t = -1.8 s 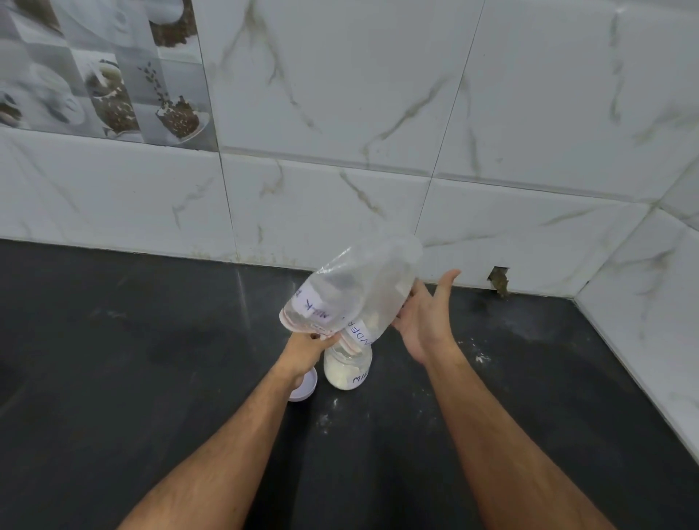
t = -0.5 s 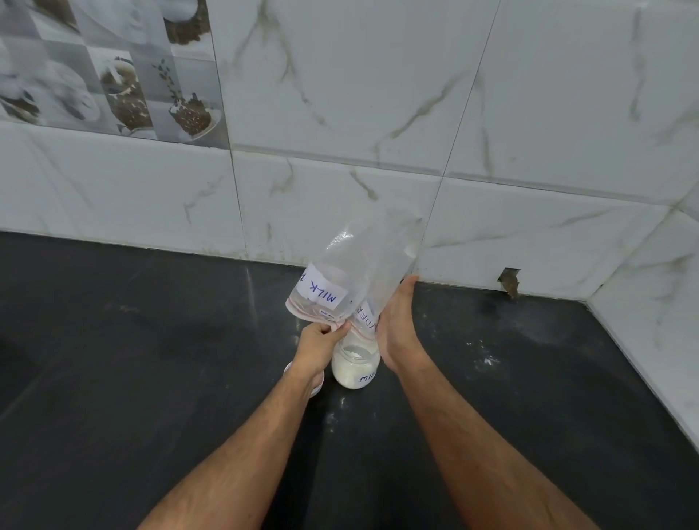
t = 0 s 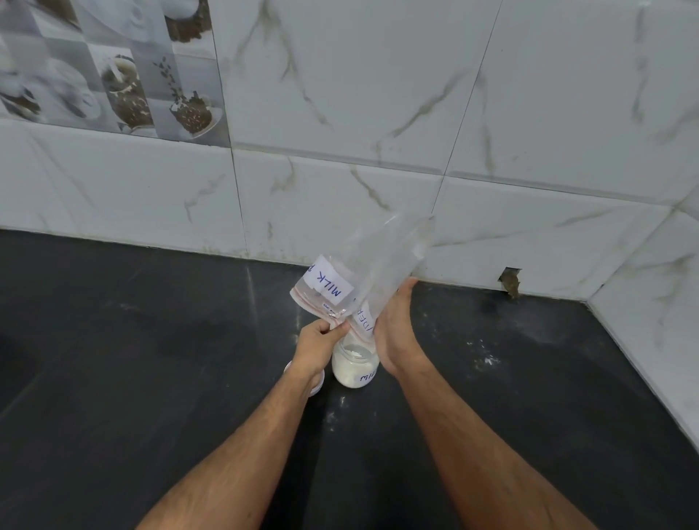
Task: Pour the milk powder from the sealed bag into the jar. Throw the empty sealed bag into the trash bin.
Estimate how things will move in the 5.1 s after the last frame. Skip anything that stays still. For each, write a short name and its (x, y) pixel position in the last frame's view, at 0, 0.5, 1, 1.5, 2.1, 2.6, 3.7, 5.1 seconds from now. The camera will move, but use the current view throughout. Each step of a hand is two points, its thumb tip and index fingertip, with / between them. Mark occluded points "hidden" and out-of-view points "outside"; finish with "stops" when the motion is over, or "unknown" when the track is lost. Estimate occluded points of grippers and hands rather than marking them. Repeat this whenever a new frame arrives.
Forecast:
clear zip bag labeled MILK POWDER: (366, 273) (371, 274) (383, 280) (419, 313) (458, 305) (461, 293) (476, 317) (639, 514)
left hand: (348, 324)/(349, 322) (350, 325)/(350, 325) (355, 309)/(347, 324) (381, 266)/(372, 298) (407, 252)/(408, 256) (412, 240)/(416, 250) (434, 292)/(444, 290) (649, 504)/(639, 475)
right hand: (406, 271)/(361, 262) (409, 272)/(362, 267) (410, 289)/(426, 257) (420, 278)/(420, 281) (531, 246)/(526, 250) (554, 247)/(546, 253) (544, 306)/(538, 294) outside

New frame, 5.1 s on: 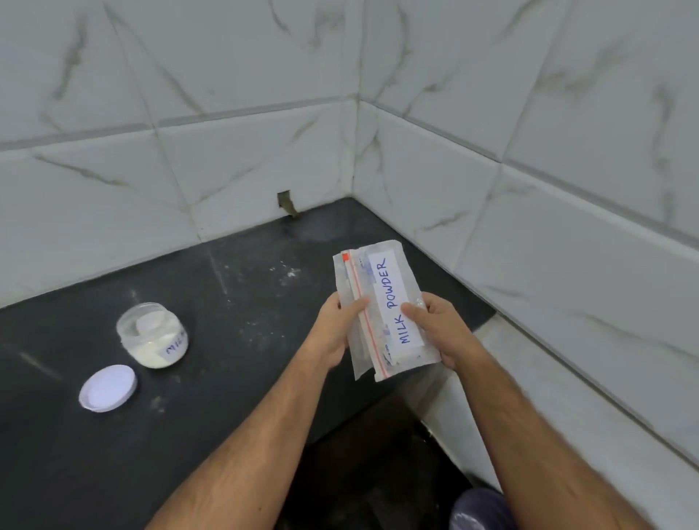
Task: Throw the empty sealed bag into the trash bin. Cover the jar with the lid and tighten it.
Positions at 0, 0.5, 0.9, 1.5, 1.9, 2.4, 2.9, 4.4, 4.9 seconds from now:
clear zip bag labeled MILK POWDER: (384, 310) (541, 434) (539, 529) outside outside outside outside hidden hidden
left hand: (370, 300)/(367, 287) (560, 466)/(528, 430) outside/(519, 509) outside outside outside outside/(477, 485) (143, 391)/(120, 369) (143, 353)/(110, 341)
right hand: (401, 305)/(397, 302) (584, 451)/(575, 438) outside outside outside outside (525, 525)/(524, 491) (209, 366)/(210, 330) (169, 365)/(180, 307)

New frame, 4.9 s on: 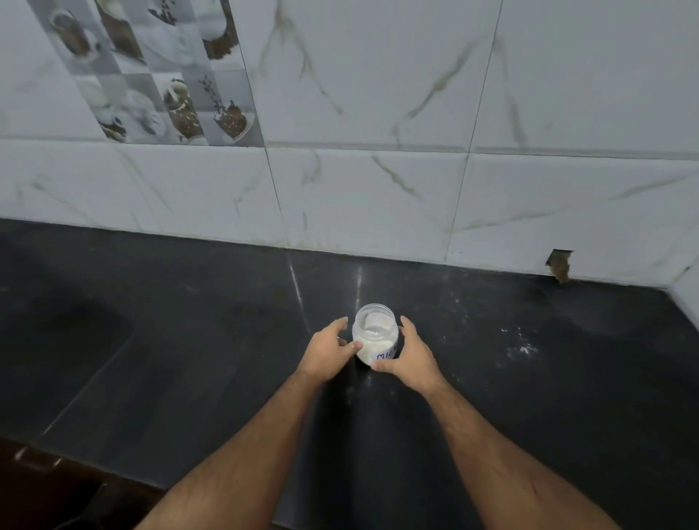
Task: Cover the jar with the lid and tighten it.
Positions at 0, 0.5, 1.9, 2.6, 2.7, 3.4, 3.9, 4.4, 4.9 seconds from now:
clear jar labeled MILK: (376, 335) (378, 321) (422, 347) (424, 343) (422, 343) (419, 327) (417, 327) (419, 324) (418, 318)
white round jar lid: (329, 358) (329, 358) (341, 347) (408, 292) (413, 296) (413, 292) (412, 291) (416, 289) (417, 284)
left hand: (360, 345)/(345, 318) (379, 335)/(373, 308) (350, 360)/(344, 325) (418, 291)/(406, 274) (421, 299)/(412, 278) (420, 298)/(424, 285) (416, 270)/(417, 265) (422, 277)/(417, 269) (429, 274)/(415, 255)
right hand: (372, 368)/(402, 320) (364, 345)/(389, 312) (396, 375)/(435, 336) (402, 363)/(439, 328) (400, 362)/(436, 325) (392, 350)/(432, 308) (391, 347)/(429, 305) (390, 344)/(434, 305) (388, 338)/(436, 297)

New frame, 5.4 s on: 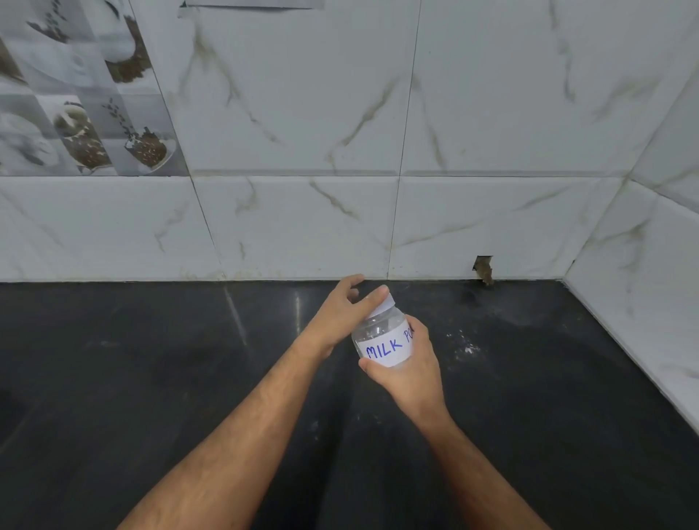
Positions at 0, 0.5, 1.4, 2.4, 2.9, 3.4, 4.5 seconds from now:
clear jar labeled MILK: (383, 340) (393, 336) (400, 338) (399, 339) (401, 336) (393, 341) (400, 374)
white round jar lid: (378, 305) (387, 301) (395, 302) (397, 303) (398, 302) (392, 302) (400, 340)
left hand: (388, 294)/(368, 276) (398, 294)/(381, 270) (402, 311)/(391, 272) (398, 310)/(386, 273) (402, 307)/(387, 274) (410, 307)/(390, 281) (381, 350)/(389, 343)
right hand: (357, 363)/(399, 316) (367, 358)/(410, 312) (374, 359)/(417, 313) (375, 359)/(415, 315) (373, 356)/(418, 314) (364, 360)/(407, 315) (390, 391)/(411, 351)

